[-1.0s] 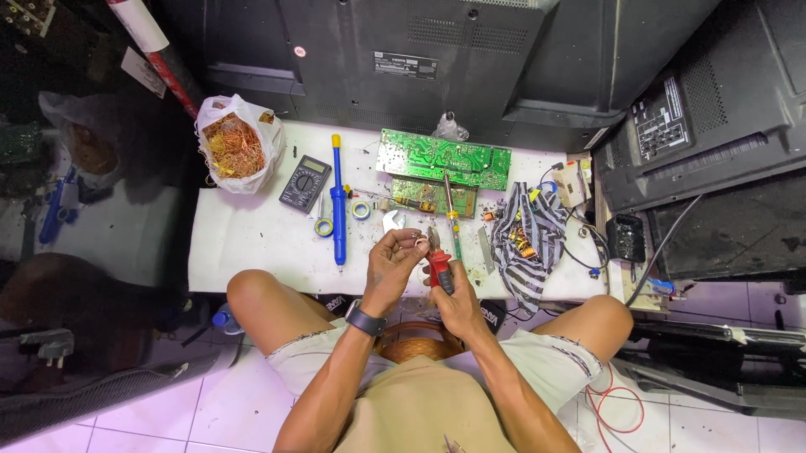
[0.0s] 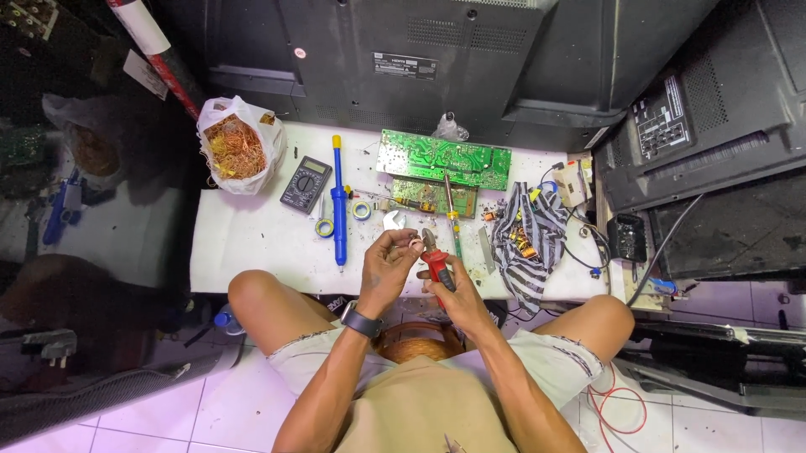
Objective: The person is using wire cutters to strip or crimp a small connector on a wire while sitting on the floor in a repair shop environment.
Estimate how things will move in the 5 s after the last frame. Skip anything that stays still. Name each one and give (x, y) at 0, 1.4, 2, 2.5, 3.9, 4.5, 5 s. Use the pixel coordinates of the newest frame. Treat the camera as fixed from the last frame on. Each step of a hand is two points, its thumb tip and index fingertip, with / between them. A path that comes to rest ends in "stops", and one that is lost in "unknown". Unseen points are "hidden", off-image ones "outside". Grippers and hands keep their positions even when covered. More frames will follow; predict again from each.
left hand: (422, 246)/(415, 231) (423, 249)/(418, 232) (422, 247)/(418, 232) (426, 247)/(424, 232) (429, 256)/(422, 238) stops
right hand: (426, 284)/(434, 260) (432, 292)/(433, 289) (440, 296)/(429, 273) (443, 296)/(445, 283) (433, 301)/(426, 285) (436, 298)/(436, 282) (434, 294)/(435, 292)

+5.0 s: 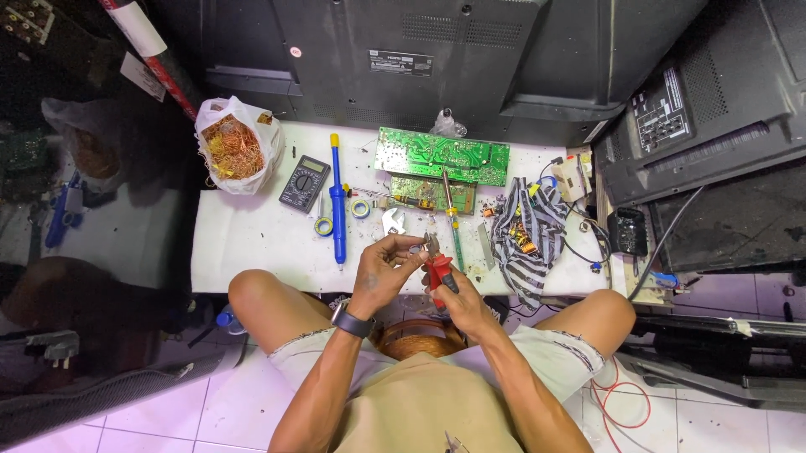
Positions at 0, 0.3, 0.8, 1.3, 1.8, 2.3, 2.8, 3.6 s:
left hand: (426, 254)/(419, 238) (424, 251)/(417, 236) (416, 255)/(413, 242) (412, 251)/(417, 244) (410, 251)/(415, 250) (415, 252)/(418, 261) (413, 253)/(420, 255) (413, 250)/(427, 252)
right hand: (432, 289)/(433, 288) (425, 285)/(422, 281) (427, 288)/(432, 291) (433, 296)/(428, 289) (431, 293)/(434, 245) (438, 294)/(440, 241) (441, 281)/(453, 231) (429, 299)/(426, 258)

